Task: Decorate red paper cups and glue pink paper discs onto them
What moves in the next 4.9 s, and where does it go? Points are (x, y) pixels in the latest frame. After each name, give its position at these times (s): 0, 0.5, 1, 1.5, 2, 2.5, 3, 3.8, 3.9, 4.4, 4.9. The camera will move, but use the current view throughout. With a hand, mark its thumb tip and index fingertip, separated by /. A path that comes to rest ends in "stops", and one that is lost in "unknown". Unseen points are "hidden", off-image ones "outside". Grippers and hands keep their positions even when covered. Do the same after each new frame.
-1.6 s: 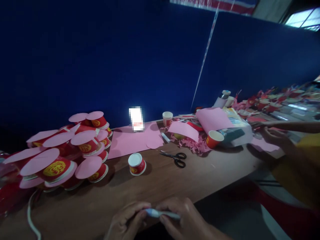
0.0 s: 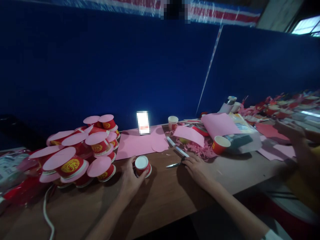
red paper cup with gold emblem: (142, 167) (140, 171) (139, 172) (141, 176) (138, 174) (138, 174) (138, 174) (136, 171) stops
clear glue tube with blue label: (170, 142) (170, 142) (170, 142) (170, 142) (170, 142) (170, 142) (169, 139) (162, 179) (161, 181) (157, 219) (172, 231)
small clear glue cap: (168, 139) (168, 139) (168, 139) (168, 139) (168, 139) (168, 139) (164, 148) (154, 175) (153, 178) (147, 221) (131, 198)
left hand: (146, 169)/(136, 156) (141, 175)/(133, 157) (139, 172)/(133, 160) (138, 176)/(134, 163) (142, 180)/(132, 164) (139, 180)/(129, 164) (139, 179)/(129, 164) (136, 181)/(124, 165) (137, 187)/(128, 170) (147, 217)/(145, 218) unknown
right hand: (187, 165)/(182, 163) (190, 164)/(187, 163) (193, 167)/(190, 164) (193, 167)/(189, 161) (185, 158)/(182, 154) (185, 151)/(183, 146) (172, 140)/(169, 138) (163, 172)/(160, 181) (161, 176)/(161, 187) (155, 224)/(152, 225) (167, 231)/(163, 231)

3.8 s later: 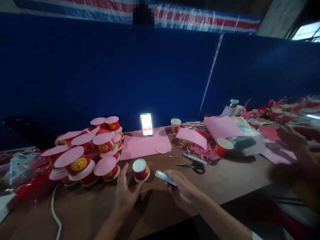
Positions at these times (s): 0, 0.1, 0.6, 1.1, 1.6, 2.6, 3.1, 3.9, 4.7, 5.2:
red paper cup with gold emblem: (141, 171) (141, 171) (141, 171) (141, 171) (141, 171) (142, 169) (151, 162) (155, 162) (153, 161) (152, 161)
clear glue tube with blue label: (166, 179) (165, 181) (161, 217) (177, 228) (177, 211) (164, 155) (171, 150) (168, 151) (165, 155) (165, 157)
small clear glue cap: (158, 174) (158, 177) (153, 218) (137, 196) (126, 181) (126, 173) (126, 170) stops
left hand: (141, 180)/(129, 164) (142, 186)/(134, 169) (152, 216)/(150, 217) unknown
right hand: (168, 171)/(165, 181) (165, 175)/(165, 186) (160, 221)/(157, 222) (172, 229)/(168, 229) (175, 213)/(172, 206) (164, 156)/(164, 157) (171, 148)/(170, 150) (168, 151)/(167, 152) (164, 157)/(163, 154) (164, 160)/(163, 157)

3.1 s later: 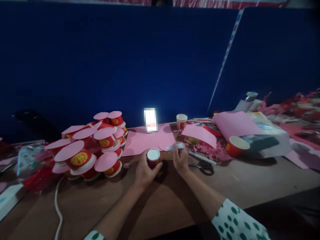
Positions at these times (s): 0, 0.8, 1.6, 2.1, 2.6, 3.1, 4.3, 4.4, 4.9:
clear glue tube with blue label: (175, 147) (173, 149) (169, 153) (169, 155) (170, 157) (168, 155) (168, 156) (168, 157) (167, 161)
right hand: (176, 145)/(174, 147) (172, 148)/(171, 149) (168, 155)/(167, 152) (167, 158)/(166, 155) (168, 159)/(167, 158) (165, 158)/(165, 156) (165, 159)/(165, 155) (165, 159)/(164, 155) (164, 161)/(160, 157)

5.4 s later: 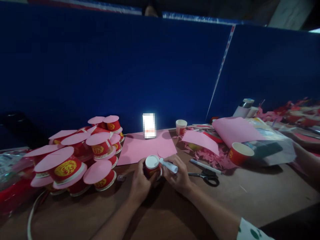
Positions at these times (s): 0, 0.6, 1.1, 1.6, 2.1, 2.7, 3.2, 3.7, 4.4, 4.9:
right hand: (166, 168)/(164, 163) (166, 169)/(163, 163) (166, 171)/(160, 165) (165, 174)/(158, 167) (166, 167)/(165, 163) (166, 165)/(164, 162) (166, 164)/(165, 161) (165, 163)/(164, 160) (165, 166)/(164, 164) (167, 162)/(166, 159)

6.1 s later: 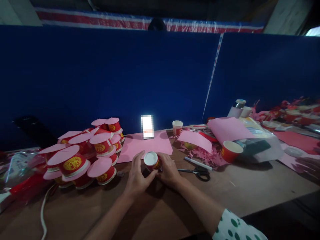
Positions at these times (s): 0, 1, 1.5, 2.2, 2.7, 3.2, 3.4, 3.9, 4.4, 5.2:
left hand: (153, 168)/(146, 153) (152, 170)/(153, 163) (153, 169)/(155, 163) (151, 170)/(153, 166) (150, 170)/(153, 166) (150, 171)/(153, 167) (150, 172)/(153, 168) (151, 171)/(154, 168) (150, 169)/(154, 166) (149, 171)/(158, 162)

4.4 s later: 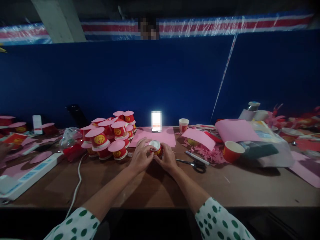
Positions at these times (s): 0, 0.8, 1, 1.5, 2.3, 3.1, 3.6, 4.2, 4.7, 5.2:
red paper cup with gold emblem: (155, 149) (156, 149) (156, 149) (155, 149) (155, 150) (155, 147) (155, 147) (149, 149) (148, 152) (147, 152)
left hand: (151, 151)/(156, 150) (151, 153)/(158, 147) (150, 153)/(158, 147) (148, 154)/(156, 147) (148, 154)/(154, 147) (152, 153)/(147, 142) (156, 151)/(153, 139) (151, 152)/(146, 143) stops
right hand: (155, 155)/(159, 144) (153, 155)/(158, 145) (153, 155)/(157, 145) (154, 155)/(157, 146) (154, 155)/(157, 146) (155, 154)/(159, 143) (157, 153)/(159, 143) (174, 141)/(172, 139) (158, 152)/(162, 147) (164, 147)/(163, 145)

